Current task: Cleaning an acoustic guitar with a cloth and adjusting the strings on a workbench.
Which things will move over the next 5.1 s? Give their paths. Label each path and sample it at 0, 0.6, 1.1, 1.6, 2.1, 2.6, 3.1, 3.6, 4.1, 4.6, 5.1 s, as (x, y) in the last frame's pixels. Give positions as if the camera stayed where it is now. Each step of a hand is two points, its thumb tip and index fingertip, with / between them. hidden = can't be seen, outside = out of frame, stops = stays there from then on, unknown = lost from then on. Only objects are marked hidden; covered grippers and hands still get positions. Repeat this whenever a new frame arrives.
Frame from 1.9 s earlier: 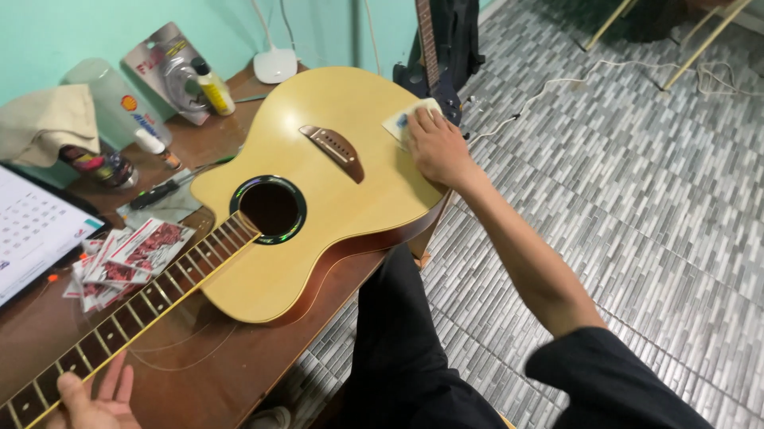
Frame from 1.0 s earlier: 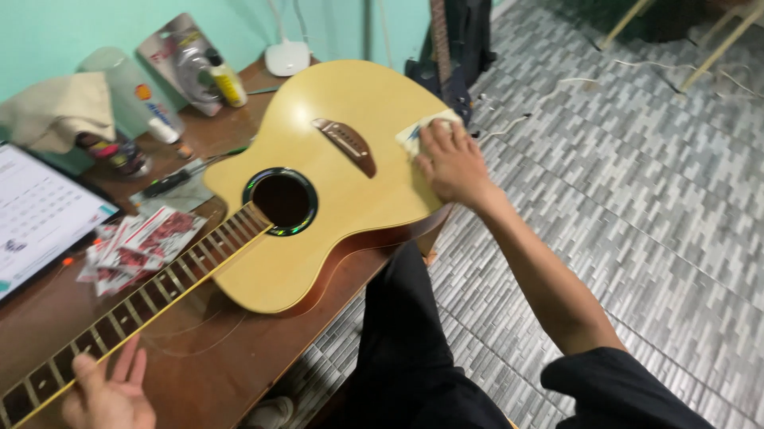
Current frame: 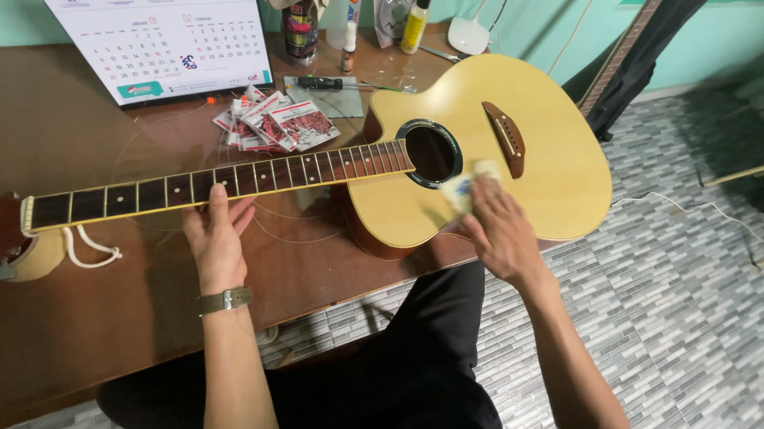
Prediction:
acoustic guitar with pale yellow top: (426, 154) (424, 155) (426, 154) (427, 153) (428, 154) (428, 155) (418, 153) (409, 160) (409, 166) (404, 168) (406, 162)
small cream cleaning cloth: (468, 188) (427, 113) (423, 117) (450, 178) (377, 185) (382, 180) (382, 126) (220, 171) (24, 222) (67, 245) (90, 224)
left hand: (217, 188)/(197, 190) (220, 188)/(207, 188) (219, 185)/(205, 186) (220, 187)/(205, 188) (217, 187)/(195, 187) (212, 191)/(208, 202) (202, 188)/(184, 204) (179, 201)/(173, 201) (191, 204)/(185, 198) (12, 292)/(55, 255) outside/(41, 232)
right hand: (460, 216)/(471, 185) (423, 139)/(416, 119) (423, 128)/(413, 119) (449, 197)/(446, 179) (371, 207)/(376, 182) (342, 208)/(379, 176) (391, 129)/(386, 121) (233, 171)/(225, 164) (37, 212)/(20, 213) (89, 246)/(82, 232) (103, 228)/(116, 227)

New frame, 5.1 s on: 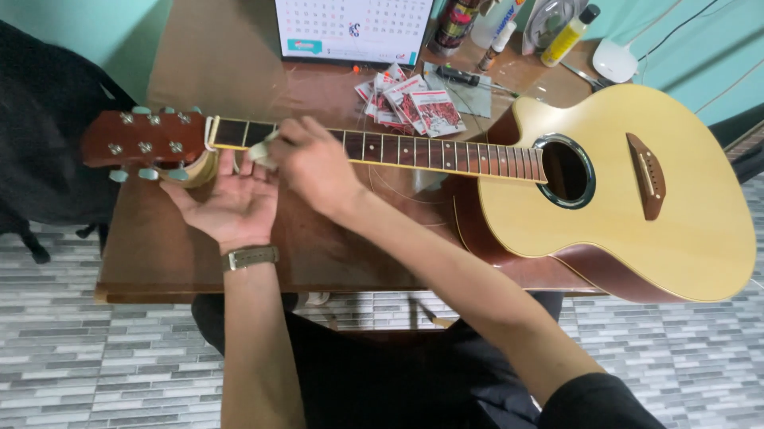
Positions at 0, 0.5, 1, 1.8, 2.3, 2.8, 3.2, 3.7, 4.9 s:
small cream cleaning cloth: (263, 153) (454, 167) (338, 161) (203, 138) (305, 120) (510, 144) (530, 166) (530, 155) (535, 166)
left hand: (172, 185)/(223, 149) (173, 148)/(226, 143) (196, 141)/(229, 150) (189, 136)/(224, 133) (214, 140)/(226, 149) (211, 134)/(226, 142) (213, 135)/(225, 153) (215, 134)/(228, 150) (216, 133)/(231, 151)
right hand: (270, 159)/(281, 162) (454, 173)/(460, 169) (340, 164)/(346, 164) (203, 147)/(205, 151) (302, 125)/(304, 125) (514, 142)/(516, 142) (536, 170)/(525, 170) (535, 155)/(525, 155) (541, 167)/(532, 165)

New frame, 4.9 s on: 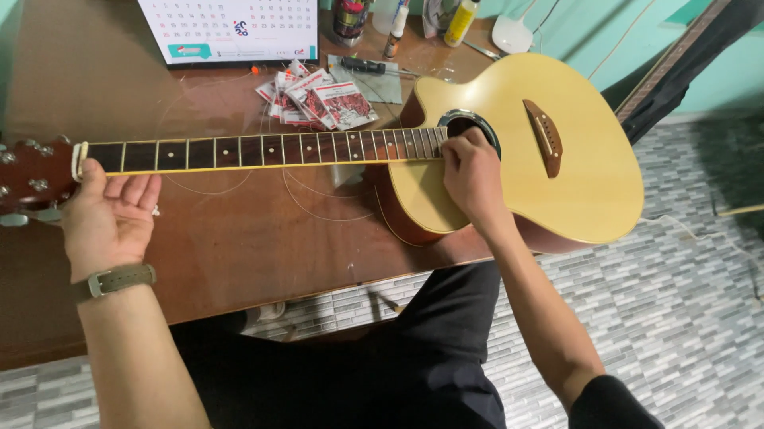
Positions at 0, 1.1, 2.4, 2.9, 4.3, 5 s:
small cream cleaning cloth: (444, 148) (441, 127) (441, 148) (434, 139) (423, 130) (423, 137)
right hand: (449, 148)/(441, 147) (461, 148)/(439, 123) (455, 175)/(438, 145) (452, 132)/(442, 127) (447, 130)/(423, 128) (434, 136)/(421, 133)

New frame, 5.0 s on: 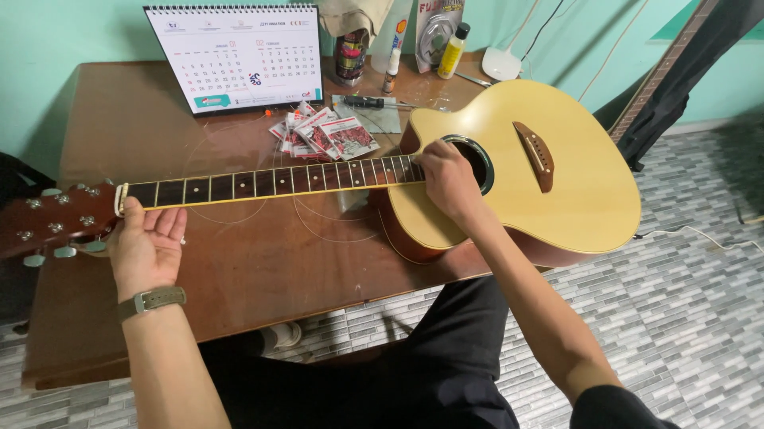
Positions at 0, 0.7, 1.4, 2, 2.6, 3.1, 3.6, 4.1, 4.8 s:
small cream cleaning cloth: (417, 162) (418, 173) (410, 180) (423, 187) (400, 168) (396, 168) (389, 167) (380, 174) (381, 169)
right hand: (426, 160)/(414, 159) (423, 164)/(414, 166) (416, 175)/(405, 174) (428, 178)/(417, 176) (405, 154)/(394, 156) (403, 154)/(390, 153) (406, 164)/(389, 162) (386, 163)/(376, 167) (381, 161)/(378, 161)

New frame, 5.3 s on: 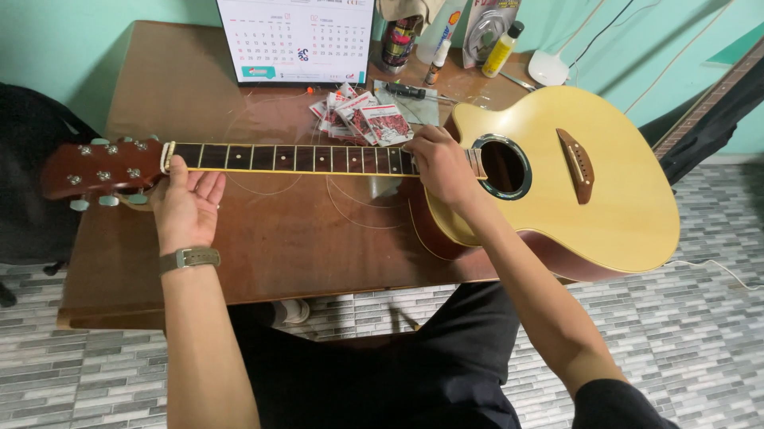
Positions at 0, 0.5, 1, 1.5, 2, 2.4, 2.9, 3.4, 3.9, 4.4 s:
small cream cleaning cloth: (412, 156) (409, 160) (399, 174) (401, 183) (388, 153) (383, 163) (372, 163) (377, 205) (372, 185) (352, 183)
right hand: (415, 149)/(407, 149) (418, 162)/(407, 160) (401, 167)/(395, 171) (403, 166)/(393, 166) (390, 144)/(381, 149) (383, 145)/(373, 147) (378, 157)/(369, 160) (379, 195)/(366, 194) (367, 148)/(359, 152) (351, 150)/(340, 155)

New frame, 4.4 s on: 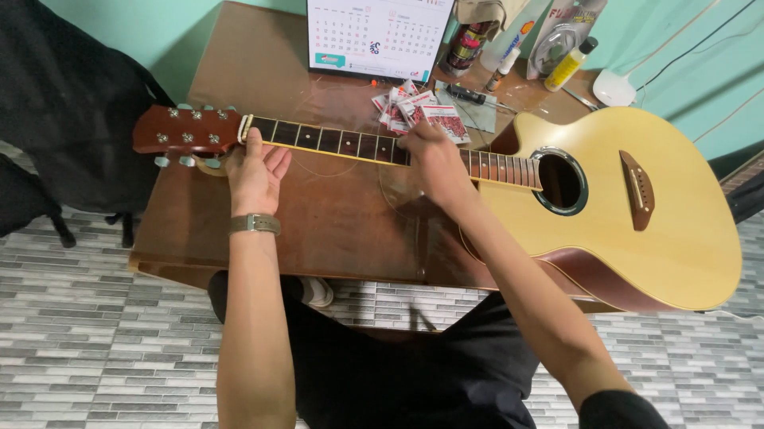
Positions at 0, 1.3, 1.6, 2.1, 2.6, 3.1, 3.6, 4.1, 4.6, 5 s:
small cream cleaning cloth: (409, 176) (387, 161) (380, 176) (360, 175) (339, 173) (318, 172) (334, 144) hidden hidden hidden
right hand: (414, 145)/(402, 148) (387, 140)/(376, 139) (377, 155)/(366, 158) (366, 134)/(356, 134) (351, 177)/(344, 179) (327, 165)/(316, 164) (331, 126)/(320, 126) (313, 131)/(303, 134) (293, 142)/(283, 146) (297, 140)/(285, 144)

